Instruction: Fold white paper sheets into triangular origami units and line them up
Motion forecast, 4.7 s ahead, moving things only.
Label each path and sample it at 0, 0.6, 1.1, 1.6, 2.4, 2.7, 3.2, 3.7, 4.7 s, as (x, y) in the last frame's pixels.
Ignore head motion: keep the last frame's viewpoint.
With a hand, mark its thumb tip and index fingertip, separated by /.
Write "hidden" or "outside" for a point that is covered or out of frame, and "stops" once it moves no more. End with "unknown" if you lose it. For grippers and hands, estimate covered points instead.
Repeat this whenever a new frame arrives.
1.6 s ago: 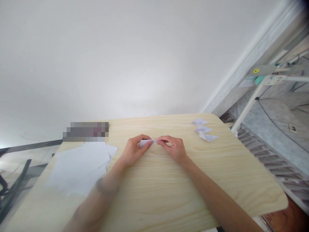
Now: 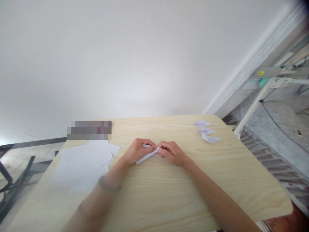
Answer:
folded white origami paper: (147, 154) (148, 154) (148, 154) (147, 149) (147, 150) (146, 150) (147, 148) (150, 141) (153, 134)
left hand: (156, 147)/(156, 150) (157, 147)/(157, 150) (156, 145)/(156, 150) (111, 126)/(116, 121) (91, 137)/(96, 131) (90, 136)/(94, 127) (145, 138)/(149, 136) (150, 144)/(151, 138) (146, 137)/(143, 136)
right hand: (160, 151)/(161, 155) (160, 149)/(161, 155) (160, 148)/(161, 154) (159, 146)/(161, 152) (159, 146)/(162, 152) (159, 146)/(162, 152) (159, 146)/(162, 151) (163, 141)/(162, 146) (167, 136)/(162, 140)

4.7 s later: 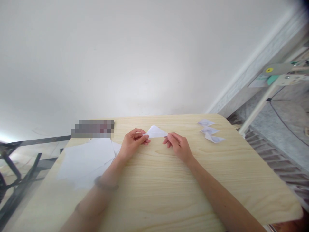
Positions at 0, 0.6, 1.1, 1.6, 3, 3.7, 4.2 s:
folded white origami paper: (155, 133) (157, 136) (158, 137) (157, 140) (156, 134) (155, 139) (156, 137)
left hand: (148, 136)/(146, 135) (150, 139)/(145, 137) (150, 139)/(151, 136) (152, 141)/(152, 141) (148, 135)/(147, 137) (150, 144)/(151, 141) (151, 143)/(152, 142)
right hand: (169, 136)/(165, 139) (166, 140)/(162, 138) (165, 140)/(163, 137) (164, 142)/(161, 139) (167, 137)/(164, 137) stops

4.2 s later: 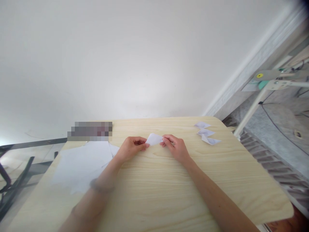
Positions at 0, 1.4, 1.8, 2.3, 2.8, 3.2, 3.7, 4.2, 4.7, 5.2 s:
folded white origami paper: (154, 140) (156, 142) (157, 143) (154, 149) (153, 150) (157, 147) (154, 151) (153, 148) (153, 147) (153, 151)
left hand: (149, 145)/(150, 145) (153, 145)/(152, 139) (154, 145)/(154, 142) (154, 140)/(157, 149) (151, 140)/(154, 142) (155, 146)/(158, 140) (152, 146)/(155, 142) (153, 147)/(155, 139) (150, 141)/(156, 140) (153, 144)/(154, 143)
right hand: (165, 139)/(161, 139) (162, 147)/(158, 146) (160, 148)/(159, 148) (160, 149)/(158, 148) (163, 148)/(158, 147) (160, 147)/(161, 144) (158, 150)/(157, 147) (161, 147)/(157, 146) (163, 148)/(158, 147) (159, 149)/(159, 145)

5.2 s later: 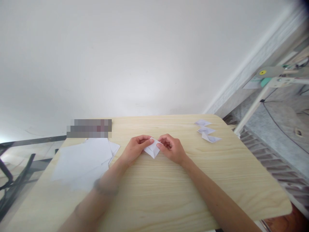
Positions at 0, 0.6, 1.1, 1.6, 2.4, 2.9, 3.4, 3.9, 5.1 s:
folded white origami paper: (153, 148) (154, 150) (156, 145) (153, 151) (154, 143) (154, 140) (155, 142) (154, 146) (156, 143)
left hand: (153, 141)/(154, 140) (154, 142)/(154, 142) (154, 143)/(157, 139) (154, 143)/(155, 143) (158, 147)/(157, 146) (157, 147)/(154, 141) (153, 140)/(157, 142) (153, 140)/(156, 142) (153, 148)/(156, 142)
right hand: (159, 146)/(159, 143) (159, 145)/(164, 154) (161, 142)/(164, 151) (158, 147)/(161, 154) (160, 141)/(162, 150) (160, 141)/(161, 147) (161, 140)/(162, 149) (158, 143)/(161, 151) (162, 142)/(160, 138)

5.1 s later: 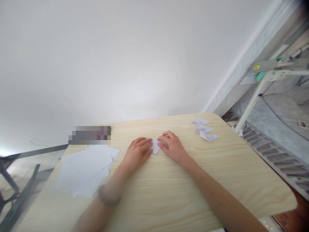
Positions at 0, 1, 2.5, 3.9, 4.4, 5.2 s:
left hand: (152, 150)/(155, 144) (155, 151)/(156, 145) (153, 144)/(151, 137) (154, 145)/(155, 143) (152, 145)/(149, 138) (154, 148)/(152, 141)
right hand: (160, 144)/(158, 140) (160, 149)/(156, 146) (160, 143)/(163, 142) (160, 143)/(165, 151) (158, 148)/(160, 153) (159, 147)/(162, 149)

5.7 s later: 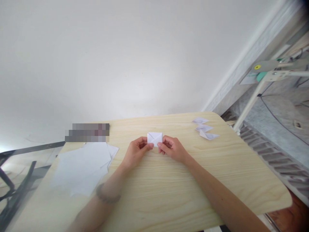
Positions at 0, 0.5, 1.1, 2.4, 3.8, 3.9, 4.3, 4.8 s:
folded white origami paper: (154, 139) (154, 140) (153, 140) (153, 141) (154, 142) (154, 142) (154, 146) (153, 147)
left hand: (153, 145)/(153, 143) (149, 143)/(151, 141) (149, 144)/(153, 139) (151, 143)/(149, 138) (153, 147)/(155, 146) (153, 147)/(155, 145) (154, 146)/(156, 149) (153, 144)/(154, 146)
right hand: (159, 145)/(161, 148) (161, 142)/(158, 138) (162, 142)/(157, 142) (160, 142)/(163, 142) (162, 140)/(160, 136) (162, 141)/(160, 136) (158, 146)/(160, 150) (157, 147)/(165, 152)

